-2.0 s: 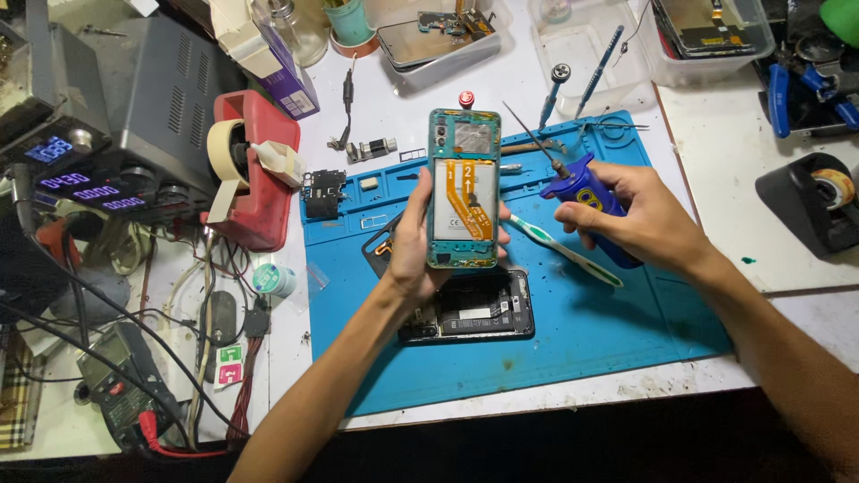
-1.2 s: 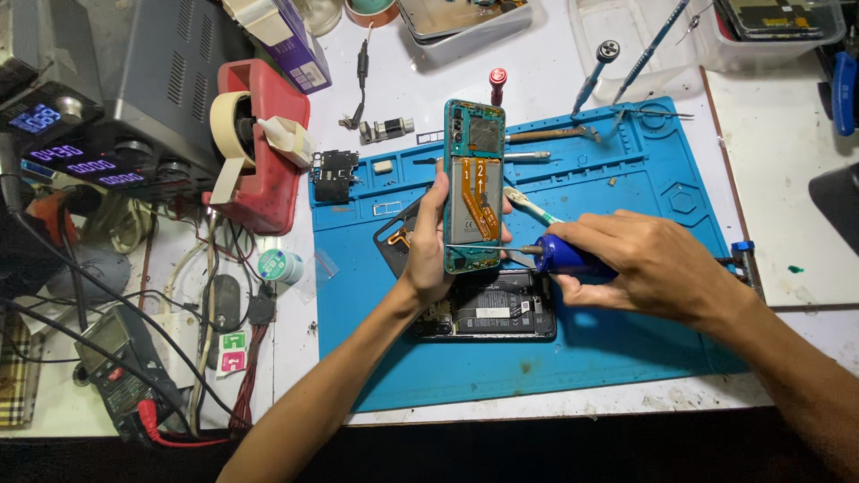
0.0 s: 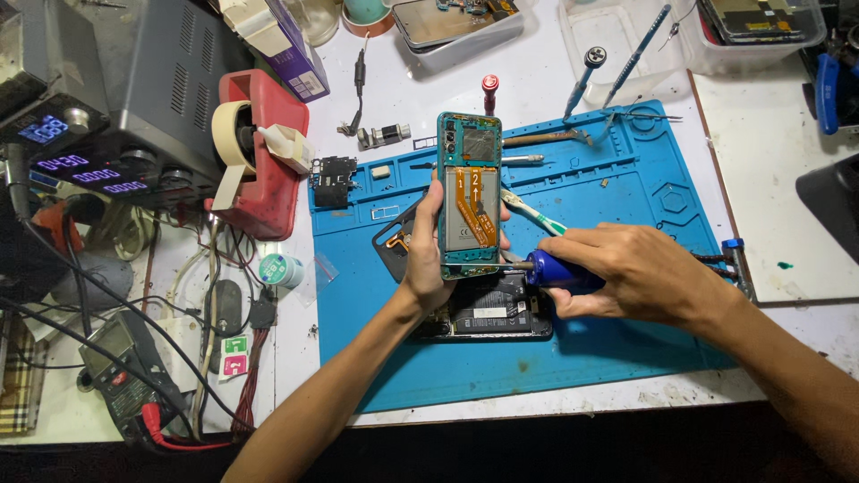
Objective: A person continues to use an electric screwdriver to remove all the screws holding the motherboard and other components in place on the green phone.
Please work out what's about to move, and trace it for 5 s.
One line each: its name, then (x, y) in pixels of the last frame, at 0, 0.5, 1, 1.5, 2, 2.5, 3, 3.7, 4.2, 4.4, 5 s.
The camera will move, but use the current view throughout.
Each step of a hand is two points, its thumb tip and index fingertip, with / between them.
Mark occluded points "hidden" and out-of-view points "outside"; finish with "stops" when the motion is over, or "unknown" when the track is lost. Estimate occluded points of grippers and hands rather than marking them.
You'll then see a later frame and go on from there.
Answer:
green phone with open back: (470, 196) (462, 192) (463, 158) (444, 176) (439, 175) (434, 176) (439, 175) (517, 227) (559, 282) stops
blue electric screwdriver: (565, 272) (562, 274) (632, 197) (631, 184) (624, 187) (622, 190) (607, 210) (585, 267) (591, 281) (594, 282) (608, 277)
left hand: (435, 185)/(502, 188) (428, 183)/(496, 184) (482, 205)/(420, 122) (481, 208)/(414, 137) (476, 207)/(410, 138) (478, 205)/(401, 141) (408, 164)/(483, 163) (512, 239)/(511, 187) (488, 238)/(483, 225) (467, 238)/(464, 236) (476, 260)/(457, 265)
right hand: (551, 302)/(545, 257) (548, 304)/(542, 259) (612, 215)/(600, 175) (613, 200)/(607, 172) (600, 207)/(602, 169) (599, 210)/(601, 170) (586, 236)/(581, 184) (575, 264)/(538, 257) (572, 282)/(542, 294) (574, 297)/(545, 298) (601, 318)/(550, 280)

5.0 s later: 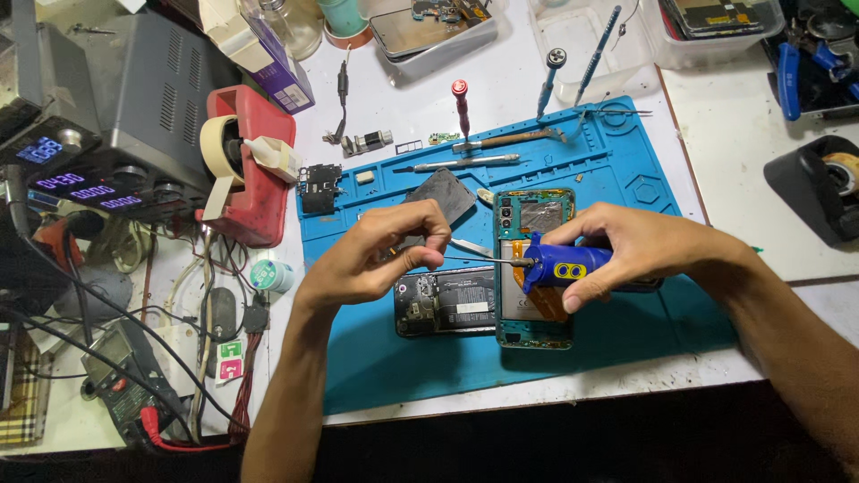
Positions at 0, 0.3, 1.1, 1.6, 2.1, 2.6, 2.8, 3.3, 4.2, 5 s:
green phone with open back: (534, 270) (534, 270) (491, 217) (409, 179) (409, 179) (411, 181) (414, 181) (415, 182) (426, 185) (415, 183)
blue electric screwdriver: (580, 267) (593, 264) (575, 227) (543, 252) (541, 255) (542, 259) (539, 260) (537, 262) (539, 265) (537, 269)
left hand: (445, 253)/(428, 259) (410, 237)/(393, 247) (442, 190)/(532, 227) (379, 182)/(461, 188) (377, 180)/(460, 186) (377, 183)/(469, 190) (380, 184)/(469, 187) (377, 186)/(468, 185) (398, 187)/(468, 182) (390, 187)/(459, 176)
right hand: (572, 305)/(528, 273) (576, 299)/(546, 278) (539, 249)/(532, 221) (525, 274)/(519, 237) (520, 275)/(515, 238) (523, 301)/(516, 245) (520, 295)/(514, 247) (520, 300)/(512, 247) (524, 305)/(514, 247) (521, 309)/(514, 254)

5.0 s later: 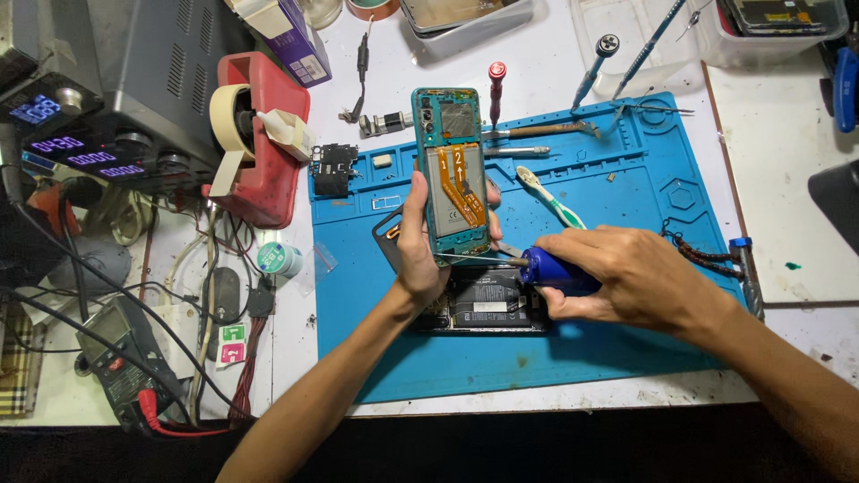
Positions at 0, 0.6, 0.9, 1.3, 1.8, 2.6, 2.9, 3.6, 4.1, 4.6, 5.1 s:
green phone with open back: (451, 176) (430, 170) (427, 167) (402, 162) (338, 171) (328, 167) (304, 157) (382, 147) (401, 154) (422, 167) (436, 171)
blue electric screwdriver: (561, 271) (560, 275) (557, 271) (553, 267) (546, 284) (547, 276) (532, 342) (658, 244) (644, 237) stops
left hand: (416, 176)/(489, 169) (396, 176)/(474, 177) (385, 170)/(471, 163) (361, 176)/(456, 164) (327, 217)/(364, 149) (311, 214)/(356, 145) (274, 184)/(322, 128) (339, 160)/(438, 149) (356, 165)/(466, 162) (378, 169)/(478, 170) (392, 171)/(497, 190)
right hand: (542, 312)/(537, 254) (538, 313)/(535, 261) (538, 302)/(535, 256) (536, 297)/(532, 245) (530, 313)/(522, 273) (536, 302)/(532, 256) (525, 353)/(511, 311) (608, 197)/(623, 192) (610, 154)/(604, 191) (589, 116)/(583, 129) (605, 84)/(601, 107)

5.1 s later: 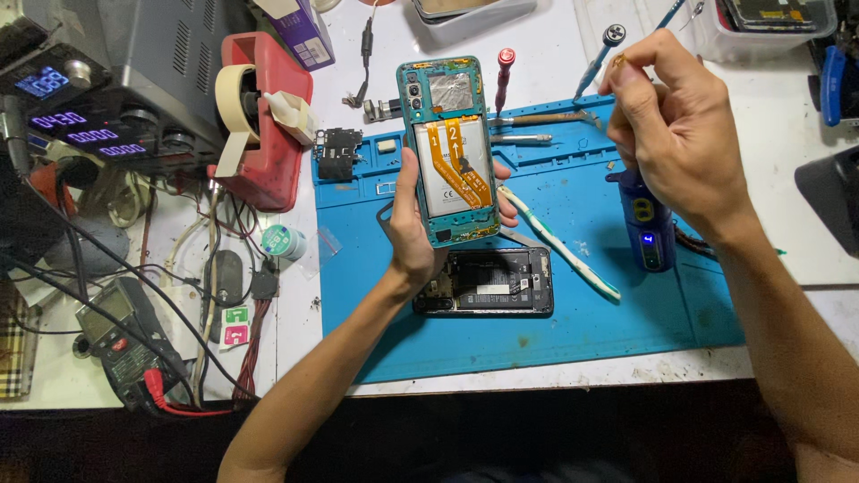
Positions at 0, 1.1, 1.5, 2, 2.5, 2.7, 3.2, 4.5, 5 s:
green phone with open back: (448, 152) (436, 143) (435, 133) (427, 126) (434, 128) (434, 128) (432, 128) (439, 133) (441, 134)
blue electric screwdriver: (647, 217) (656, 230) (608, 187) (594, 210) (595, 211) (595, 211) (592, 214) (591, 221) (579, 234)
left hand: (406, 151)/(507, 172) (382, 137)/(471, 126) (402, 131)/(473, 124) (449, 149)/(452, 121) (455, 153)/(450, 121) (455, 155)/(451, 122) (453, 156)/(444, 120) (458, 161)/(449, 129) (463, 160)/(454, 126)
right hand: (617, 69)/(611, 91) (614, 241)/(638, 163) (581, 200)/(578, 172) (577, 240)/(567, 191) (577, 244)/(570, 189) (576, 243)/(571, 188) (572, 249)/(567, 191) (573, 260)/(565, 197) (561, 271)/(556, 214)

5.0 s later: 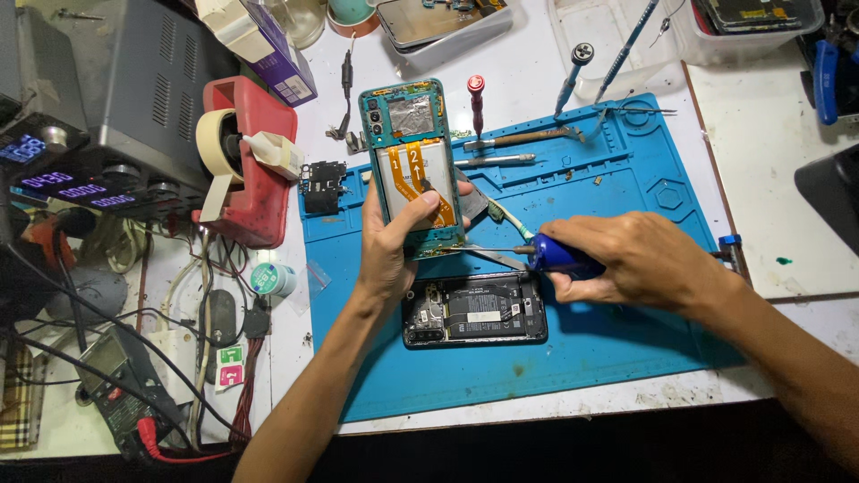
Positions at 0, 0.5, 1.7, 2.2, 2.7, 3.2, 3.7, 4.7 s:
blue electric screwdriver: (568, 256) (580, 242) (581, 239) (579, 245) (580, 243) (578, 248) stops
right hand: (552, 296)/(543, 236) (562, 284)/(552, 216) (561, 278)/(555, 216) (560, 283)/(553, 225) (560, 285)/(553, 221) (559, 292)/(552, 227) stops

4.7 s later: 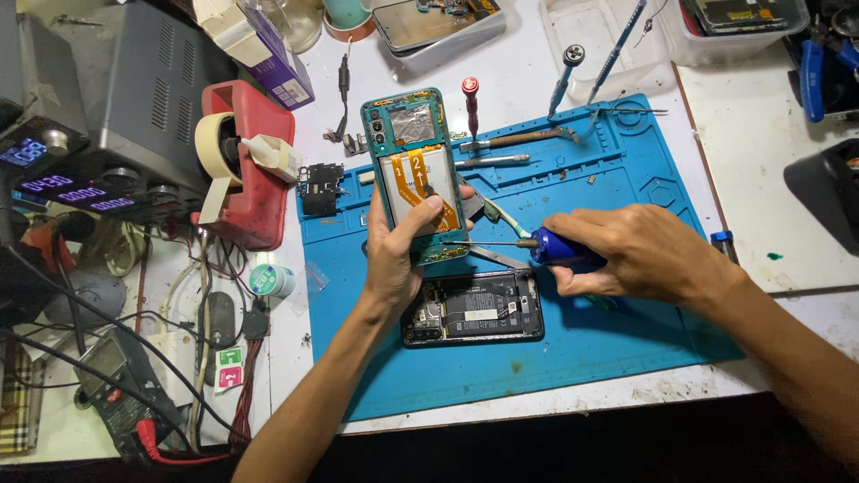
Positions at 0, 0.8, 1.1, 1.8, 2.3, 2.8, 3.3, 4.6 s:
green phone with open back: (413, 176) (392, 175) (395, 177) (385, 180) (389, 178) (389, 177) (389, 178) (566, 288)
blue electric screwdriver: (569, 251) (557, 258) (563, 240) (557, 249) (554, 253) (553, 256) (552, 256) (595, 274)
left hand: (437, 199)/(426, 165) (421, 196)/(399, 165) (423, 196)/(399, 167) (418, 195)/(389, 166) (421, 198)/(393, 168) (420, 195)/(394, 165) (419, 196)/(394, 166) (476, 260)/(458, 255)
right hand: (556, 294)/(548, 231) (536, 281)/(534, 244) (537, 265)/(539, 225) (535, 272)/(534, 232) (529, 276)/(530, 238) (530, 278)/(529, 239) (528, 279)/(527, 242) (580, 315)/(542, 286)

